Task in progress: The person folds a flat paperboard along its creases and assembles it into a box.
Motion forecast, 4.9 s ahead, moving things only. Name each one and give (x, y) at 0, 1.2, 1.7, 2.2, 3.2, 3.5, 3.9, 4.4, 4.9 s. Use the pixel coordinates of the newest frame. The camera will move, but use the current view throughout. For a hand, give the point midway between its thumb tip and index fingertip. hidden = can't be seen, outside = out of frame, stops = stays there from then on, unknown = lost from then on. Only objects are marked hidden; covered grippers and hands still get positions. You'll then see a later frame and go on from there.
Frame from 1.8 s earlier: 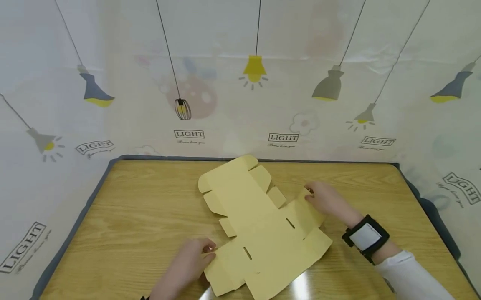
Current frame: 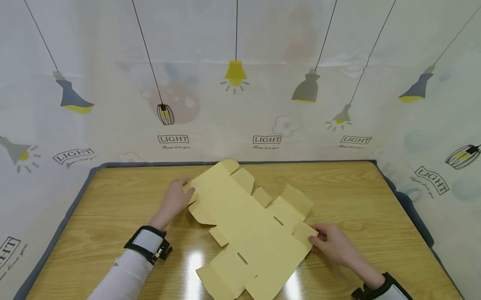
left hand: (194, 181) (183, 211) (179, 213) (195, 193) (197, 243) (199, 243) (207, 214) (226, 214) (224, 223)
right hand: (303, 230) (291, 185) (300, 189) (310, 232) (297, 186) (296, 182) (316, 203) (315, 202) (298, 192)

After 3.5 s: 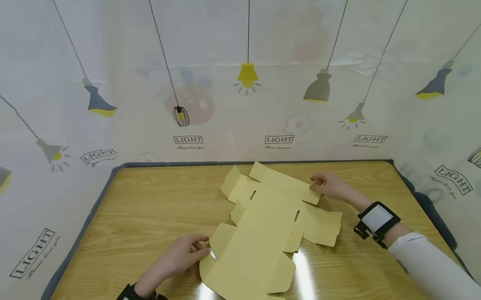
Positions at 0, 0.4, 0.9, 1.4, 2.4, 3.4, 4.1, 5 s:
left hand: (213, 240) (221, 212) (238, 213) (237, 221) (235, 220) (234, 223) (256, 233) unknown
right hand: (308, 181) (329, 203) (328, 202) (311, 191) (300, 203) (293, 218) (292, 201) (279, 175)

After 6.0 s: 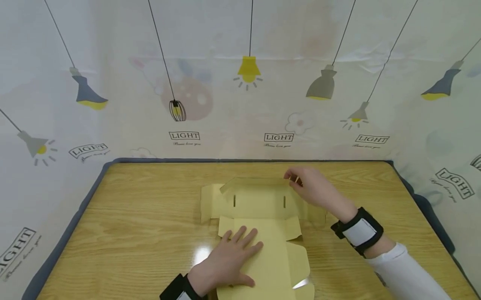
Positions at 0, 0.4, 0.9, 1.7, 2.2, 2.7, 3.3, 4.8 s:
left hand: (259, 259) (257, 255) (257, 255) (256, 256) (256, 256) (256, 242) (230, 203) (232, 215)
right hand: (285, 180) (286, 189) (287, 195) (284, 199) (279, 197) (279, 198) unknown

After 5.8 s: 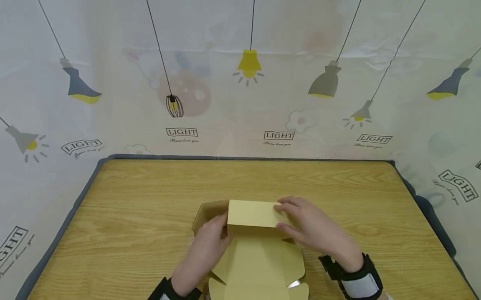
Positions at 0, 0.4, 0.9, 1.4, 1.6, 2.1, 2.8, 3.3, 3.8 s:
left hand: (234, 220) (232, 222) (225, 226) (227, 227) (230, 220) (216, 207) (211, 220) stops

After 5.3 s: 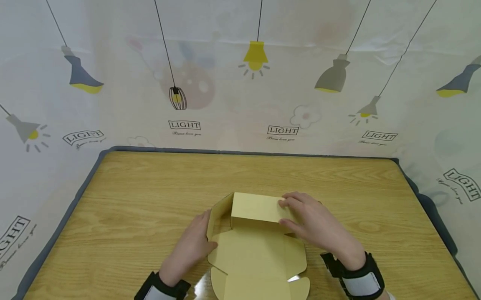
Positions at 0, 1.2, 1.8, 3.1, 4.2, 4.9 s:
left hand: (215, 223) (228, 217) (234, 213) (241, 203) (232, 206) (234, 205)

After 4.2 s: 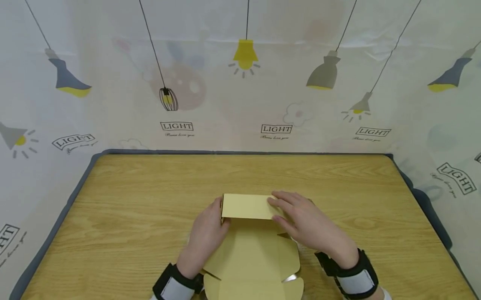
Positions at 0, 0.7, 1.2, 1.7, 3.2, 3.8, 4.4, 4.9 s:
yellow paperboard box blank: (250, 238) (248, 238) (249, 238) (248, 239) (240, 235) (243, 235) stops
left hand: (227, 206) (228, 205) (228, 206) (228, 207) (218, 202) (220, 202) stops

